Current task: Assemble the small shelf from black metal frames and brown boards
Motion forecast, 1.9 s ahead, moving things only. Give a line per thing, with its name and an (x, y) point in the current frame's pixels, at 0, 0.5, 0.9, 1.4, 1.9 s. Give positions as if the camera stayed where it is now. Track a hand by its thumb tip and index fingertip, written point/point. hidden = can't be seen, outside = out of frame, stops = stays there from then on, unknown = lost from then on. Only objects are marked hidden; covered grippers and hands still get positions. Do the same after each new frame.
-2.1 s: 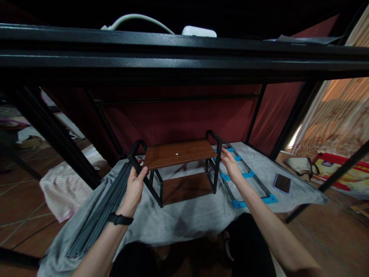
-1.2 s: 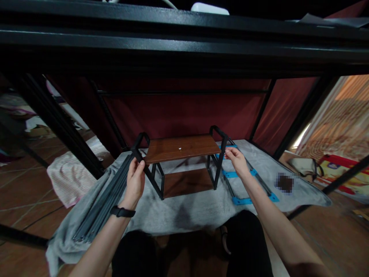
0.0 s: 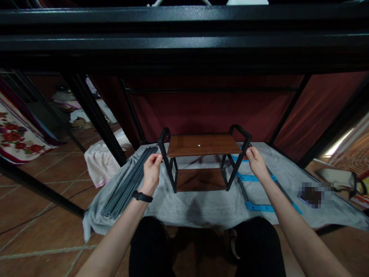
left hand: (162, 156)/(162, 157) (163, 157)/(162, 155) (162, 157)/(162, 153) (161, 155)/(162, 154) (162, 147)/(161, 145)

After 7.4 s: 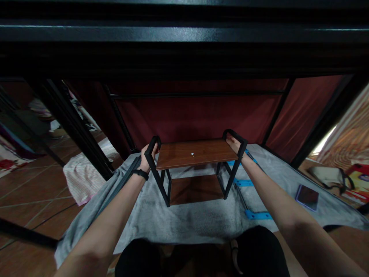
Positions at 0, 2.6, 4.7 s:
left hand: (158, 144)/(157, 147) (156, 145)/(155, 146) (168, 201)/(168, 195)
right hand: (225, 137)/(223, 139) (225, 138)/(224, 140) (225, 194)/(225, 195)

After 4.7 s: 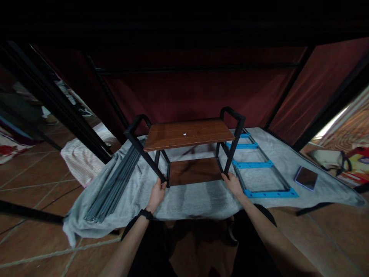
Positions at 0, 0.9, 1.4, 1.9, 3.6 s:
small shelf with black frames and brown boards: (189, 149) (193, 148) (191, 148) (193, 148) (199, 149)
left hand: (166, 182)/(166, 177) (168, 183)/(167, 183) (167, 183)/(167, 183) (167, 185)/(167, 183) (174, 164)/(171, 164)

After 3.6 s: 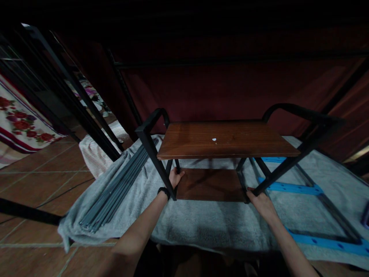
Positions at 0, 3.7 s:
left hand: (184, 171)/(181, 171) (174, 175)/(173, 175)

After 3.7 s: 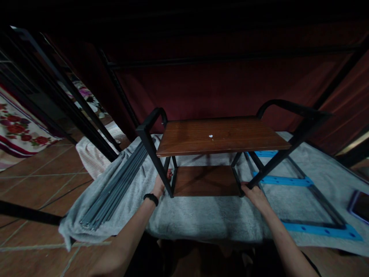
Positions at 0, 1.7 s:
small shelf with black frames and brown boards: (213, 153) (198, 152)
left hand: (172, 173)/(171, 173) (174, 191)/(171, 197)

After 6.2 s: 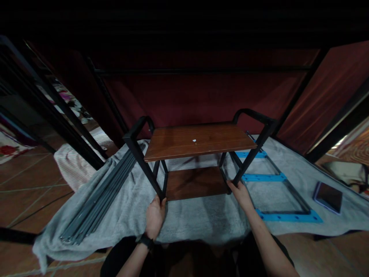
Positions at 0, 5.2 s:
left hand: (164, 199)/(162, 197) (165, 194)/(164, 190)

